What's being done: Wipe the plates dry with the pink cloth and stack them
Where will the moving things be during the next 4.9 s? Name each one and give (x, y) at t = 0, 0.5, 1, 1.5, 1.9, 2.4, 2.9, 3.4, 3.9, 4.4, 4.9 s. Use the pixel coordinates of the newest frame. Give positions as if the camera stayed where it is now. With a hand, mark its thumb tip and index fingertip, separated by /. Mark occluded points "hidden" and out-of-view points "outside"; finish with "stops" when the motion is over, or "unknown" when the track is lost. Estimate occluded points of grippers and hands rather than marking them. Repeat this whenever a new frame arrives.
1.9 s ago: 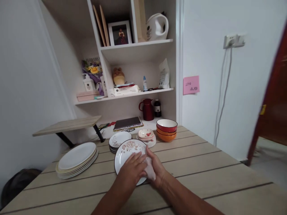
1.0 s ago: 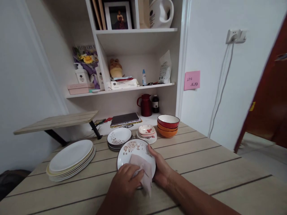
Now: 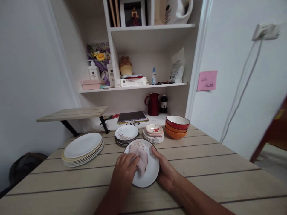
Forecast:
white floral plate with dark rim: (142, 163) (147, 156) (139, 168) (138, 168) (146, 157) (136, 175) (143, 161) (137, 171) (139, 167) (140, 166) (143, 162)
pink cloth: (140, 159) (140, 163) (129, 153) (140, 158) (137, 162) (132, 153) (143, 165) (138, 154) (147, 168) (139, 161) (134, 156)
left hand: (135, 165)/(139, 158) (136, 167)/(139, 164) (125, 160)/(129, 155) (135, 164)/(140, 158) (133, 166)/(137, 164) (128, 160)/(131, 154) (139, 169)/(141, 168) (135, 164)/(137, 152) (142, 173)/(151, 163) (135, 166)/(142, 159) (130, 163)/(136, 155)
right hand: (151, 147)/(141, 151) (156, 144)/(146, 147) (148, 151)/(138, 154) (147, 151)/(137, 155) (155, 146)/(146, 148) (145, 154)/(134, 158) (152, 147)/(141, 151) (146, 151)/(135, 156) (151, 148)/(137, 154) (150, 147)/(138, 152) (151, 146)/(140, 150)

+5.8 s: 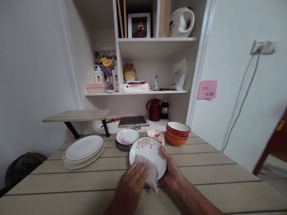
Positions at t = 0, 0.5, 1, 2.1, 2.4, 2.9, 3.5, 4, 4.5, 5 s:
white floral plate with dark rim: (148, 159) (144, 168) (137, 180) (148, 163) (141, 172) (140, 174) (148, 162) (144, 168) (139, 180) (145, 166)
pink cloth: (149, 171) (132, 159) (137, 160) (140, 169) (149, 171) (150, 175) (141, 170) (148, 173) (141, 162) (150, 175)
left hand: (141, 177)/(149, 170) (128, 167)/(134, 160) (131, 168)/(137, 158) (139, 177)/(141, 167) (148, 184)/(150, 166) (144, 180)/(152, 169) (138, 176)/(144, 172) (148, 186)/(151, 175) (136, 169)/(141, 161) (144, 181)/(149, 173)
right hand: (159, 147)/(147, 150) (153, 152)/(142, 155) (147, 158)/(136, 162) (157, 150)/(146, 154) (151, 154)/(140, 158) (151, 155)/(139, 160) (158, 148)/(146, 152) (155, 151)/(143, 157) (149, 157)/(137, 161) (155, 152)/(144, 156)

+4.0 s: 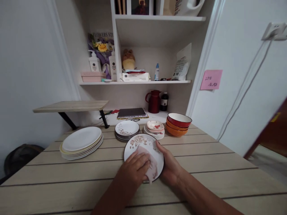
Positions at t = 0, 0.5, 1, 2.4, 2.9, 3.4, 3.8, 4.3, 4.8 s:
white floral plate with dark rim: (144, 158) (139, 169) (145, 155) (144, 156) (143, 157) (140, 162) (142, 160) (137, 166) (142, 158)
pink cloth: (148, 162) (140, 152) (150, 164) (148, 161) (143, 164) (146, 162) (136, 155) (142, 156) (150, 162)
left hand: (148, 175)/(151, 165) (135, 159)/(141, 151) (144, 170)/(149, 162) (147, 189)/(148, 157) (146, 179)/(150, 165) (142, 171)/(153, 164) (134, 163)/(141, 153) (139, 162)/(146, 152) (144, 170)/(152, 160)
right hand: (155, 142)/(142, 148) (149, 147)/(136, 151) (155, 142)/(144, 147) (153, 145)/(143, 146) (153, 144)/(142, 147) (151, 146)/(138, 151) (152, 145)/(140, 147) (149, 147)/(136, 150) (153, 144)/(141, 147)

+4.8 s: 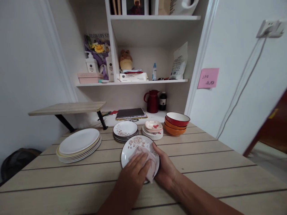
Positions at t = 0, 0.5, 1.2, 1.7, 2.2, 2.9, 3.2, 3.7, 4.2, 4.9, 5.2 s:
white floral plate with dark rim: (140, 159) (141, 159) (139, 161) (139, 160) (140, 158) (135, 167) (143, 155) (139, 161) (137, 163) (146, 152) (136, 169)
pink cloth: (148, 163) (131, 155) (136, 156) (147, 165) (144, 167) (133, 152) (147, 166) (129, 153) (135, 153) (134, 160) (130, 151)
left hand: (143, 171)/(150, 161) (129, 164)/(132, 153) (132, 164)/(135, 152) (142, 177)/(146, 153) (145, 182)/(150, 168) (129, 159)/(133, 151) (141, 170)/(147, 164) (124, 161)/(130, 152) (128, 162)/(135, 151) (127, 165)/(137, 158) (123, 159)/(130, 149)
right hand: (151, 144)/(139, 148) (150, 145)/(141, 148) (148, 147)/(138, 149) (150, 145)/(139, 148) (152, 144)/(139, 147) (146, 147)/(135, 151) (153, 142)/(141, 146) (149, 146)/(139, 148) (147, 147)/(137, 150) (155, 141)/(145, 143) (145, 150)/(135, 154)

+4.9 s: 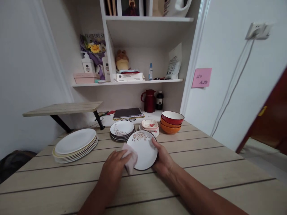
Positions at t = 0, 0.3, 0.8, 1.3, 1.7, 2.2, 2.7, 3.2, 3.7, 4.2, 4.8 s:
white floral plate with dark rim: (142, 150) (132, 167) (134, 161) (138, 155) (135, 159) (128, 158) (135, 164) stops
pink cloth: (130, 158) (126, 150) (142, 162) (138, 165) (138, 165) (129, 164) (135, 150) (129, 168) (142, 176) (148, 157) (146, 155)
left hand: (123, 164)/(133, 156) (119, 158)/(127, 148) (134, 169)/(144, 157) (120, 149)/(112, 139) (125, 154)/(134, 151) (120, 150)/(131, 150) (124, 151)/(132, 148) (123, 150)/(133, 148) (122, 151)/(132, 148) stops
right hand: (150, 140)/(141, 141) (141, 148)/(131, 152) (145, 144)/(134, 148) (149, 141)/(137, 144) (144, 144)/(136, 149) (133, 177)/(126, 165) (138, 162)/(131, 150) (136, 175)/(124, 167) (143, 186)/(138, 179) (148, 161)/(144, 156) (146, 158)/(143, 154)

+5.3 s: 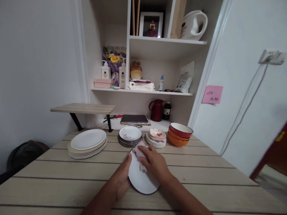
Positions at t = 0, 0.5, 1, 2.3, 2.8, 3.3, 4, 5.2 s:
pink cloth: (140, 156) (139, 179) (149, 177) (148, 171) (152, 183) (140, 163) (142, 157) (137, 167)
right hand: (142, 161)/(139, 149) (137, 176)/(133, 165) (148, 169)/(143, 163) (147, 191)/(140, 163) (161, 194)/(144, 167) (146, 170)/(135, 157) (146, 163)/(138, 152) (143, 170)/(134, 159)

